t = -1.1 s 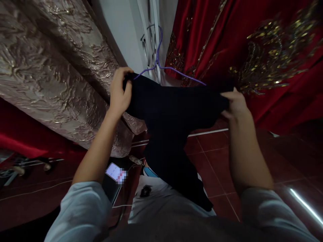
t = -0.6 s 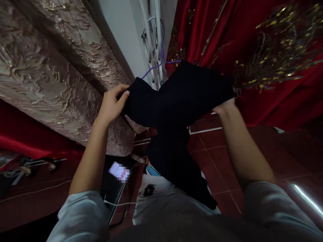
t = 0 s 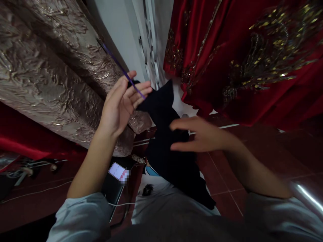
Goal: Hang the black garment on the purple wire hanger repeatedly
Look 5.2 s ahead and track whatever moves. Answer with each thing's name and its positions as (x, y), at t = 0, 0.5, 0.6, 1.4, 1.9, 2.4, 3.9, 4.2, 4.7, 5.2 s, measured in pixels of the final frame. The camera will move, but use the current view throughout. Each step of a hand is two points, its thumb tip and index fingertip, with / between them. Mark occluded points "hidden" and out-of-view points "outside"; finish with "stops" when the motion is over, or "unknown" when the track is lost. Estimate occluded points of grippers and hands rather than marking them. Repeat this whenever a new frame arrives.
black garment: (166, 134) (161, 144) (163, 135) (169, 122) (169, 118) (170, 119) (167, 124) (166, 148) (169, 150) (164, 146)
purple wire hanger: (132, 83) (123, 117) (120, 109) (145, 80) stops
left hand: (132, 85)/(139, 78) (122, 112)/(123, 104) (124, 100)/(119, 88) (160, 120)/(161, 109) (156, 127)/(156, 124) (162, 133)/(152, 120) (137, 115)/(136, 120) (162, 117)/(163, 116) (155, 141)/(153, 144) (127, 128)/(120, 134)
right hand: (176, 145)/(175, 139) (171, 110)/(166, 114) (177, 97)/(173, 106) (217, 84)/(218, 83) (164, 130)/(163, 135) (164, 130)/(164, 138) (164, 124)/(164, 131) (163, 132)/(167, 121) (168, 123)/(177, 127) (162, 99)/(162, 102)

